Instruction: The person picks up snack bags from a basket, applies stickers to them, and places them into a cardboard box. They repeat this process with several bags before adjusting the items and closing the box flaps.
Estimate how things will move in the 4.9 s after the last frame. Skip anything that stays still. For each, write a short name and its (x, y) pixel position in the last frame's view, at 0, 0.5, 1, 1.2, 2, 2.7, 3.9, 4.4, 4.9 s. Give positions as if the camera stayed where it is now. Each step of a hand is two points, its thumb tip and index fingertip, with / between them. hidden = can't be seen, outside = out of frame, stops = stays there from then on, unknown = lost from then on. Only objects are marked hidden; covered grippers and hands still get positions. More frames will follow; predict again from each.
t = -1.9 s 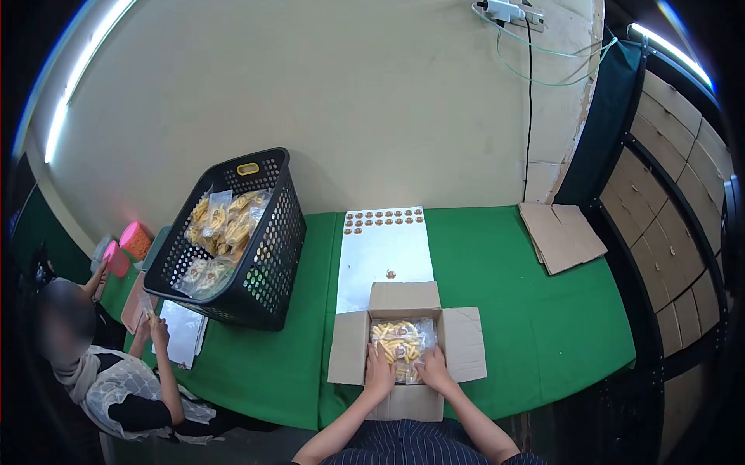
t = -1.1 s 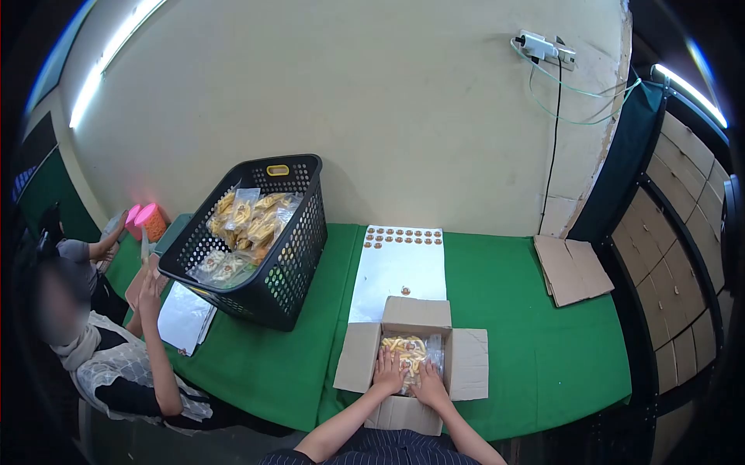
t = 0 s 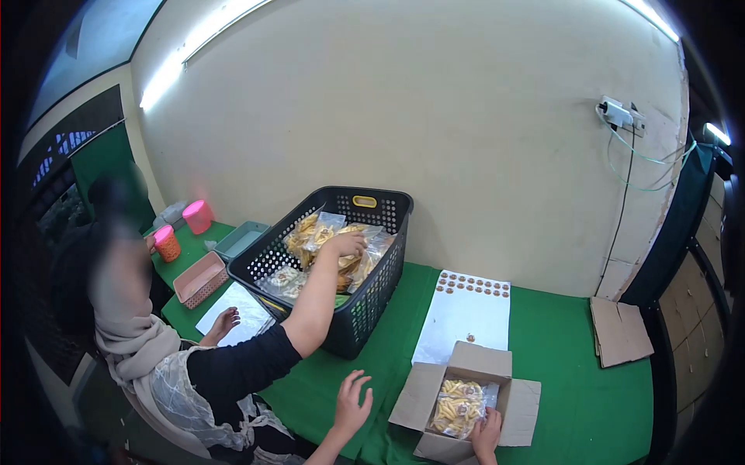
clear bag of yellow snack sticks: hidden hidden (340, 246) (363, 255) (353, 195) (485, 399) (487, 400) (466, 381) (463, 377)
left hand: (371, 391)/(369, 380) (336, 340)/(329, 322) (335, 336)/(322, 318) (332, 338)/(322, 318) (332, 334)/(321, 317) (349, 344)/(338, 329) (477, 405)/(477, 404) (466, 380)/(467, 377) (460, 371)/(461, 375)
right hand: (482, 421)/(488, 411) (434, 362)/(431, 359) (334, 240)/(338, 241) (349, 245)/(369, 258) (354, 208)/(359, 209) (479, 406)/(486, 408) (492, 403)/(486, 403) (476, 380)/(469, 379) (470, 371)/(464, 373)

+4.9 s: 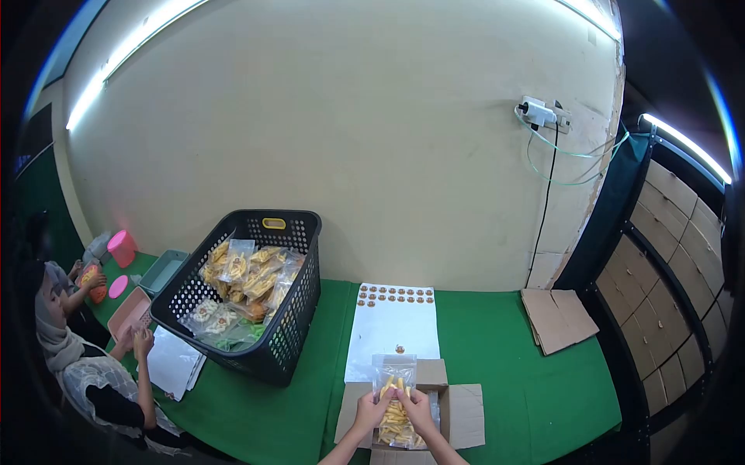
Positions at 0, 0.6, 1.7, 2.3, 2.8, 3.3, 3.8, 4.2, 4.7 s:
clear bag of yellow snack sticks: (395, 396) (394, 401) (357, 388) (360, 390) (376, 395) (384, 397) (383, 401) (380, 402) (365, 404)
left hand: (390, 391)/(392, 394) (390, 399)/(392, 400) (353, 389)/(357, 390) (359, 391)/(361, 394) (373, 394)/(372, 397) (385, 403)/(381, 399) (382, 406)/(381, 404) (375, 404)/(373, 402) (353, 405)/(357, 402)
right hand: (399, 391)/(394, 393) (398, 399)/(395, 404) (362, 386)/(361, 392) (366, 387)/(368, 397) (377, 404)/(380, 402) (389, 399)/(386, 404) (391, 399)/(386, 405) (386, 403)/(380, 405) (363, 415)/(369, 406)

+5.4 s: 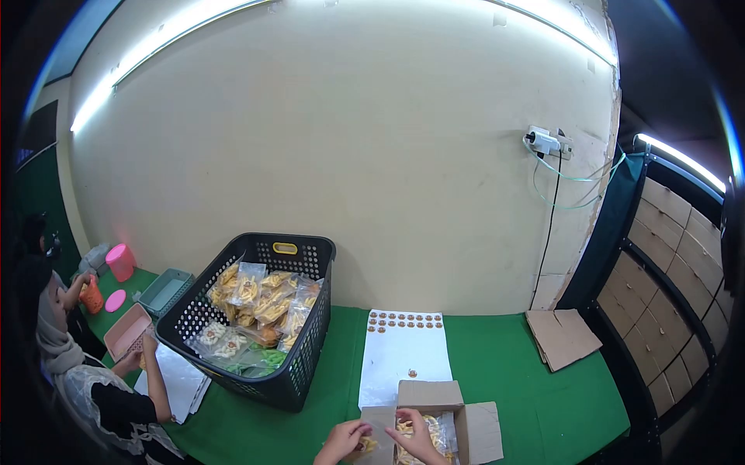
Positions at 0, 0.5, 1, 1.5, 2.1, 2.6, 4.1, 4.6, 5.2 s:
clear bag of yellow snack sticks: (369, 442) (360, 445) (342, 437) (381, 432) (378, 431) (416, 423) (425, 448) stops
left hand: (366, 427)/(369, 426) (370, 426)/(368, 426) (347, 417)/(347, 419) (393, 435)/(388, 425) (393, 409)/(389, 415) (422, 397)/(419, 400) (428, 459)/(414, 444) (434, 456)/(422, 438) (435, 453)/(424, 433)
right hand: (389, 427)/(396, 419) (376, 430)/(382, 428) (367, 446)/(373, 445) (393, 431)/(398, 426) (402, 430)/(410, 432) (437, 426)/(435, 428) outside/(450, 461) (440, 449)/(444, 433) (437, 449)/(442, 431)

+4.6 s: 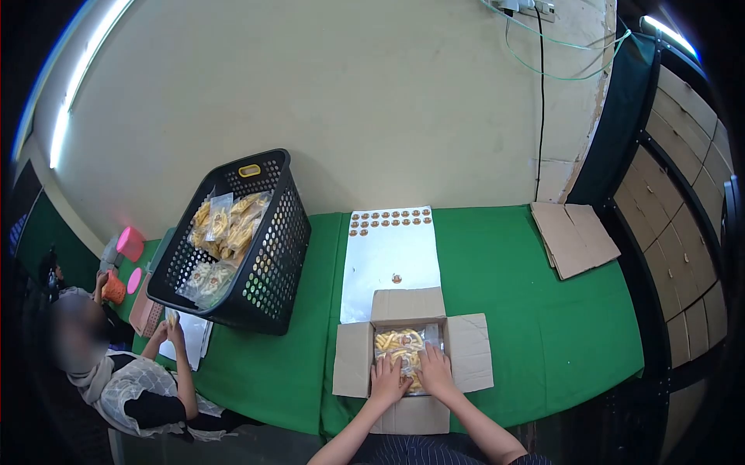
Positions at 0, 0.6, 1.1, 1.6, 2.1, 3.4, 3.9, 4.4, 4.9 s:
clear bag of yellow snack sticks: hidden hidden hidden hidden (201, 255) (253, 248) (235, 239) (303, 289) (364, 390)
right hand: (417, 372)/(421, 353) (414, 373)/(419, 352) (410, 377)/(413, 353) (407, 378)/(413, 354) (409, 340)/(413, 326) (257, 228)/(263, 217) (242, 218)/(248, 209) (331, 268)/(329, 268) (379, 366)/(382, 361)

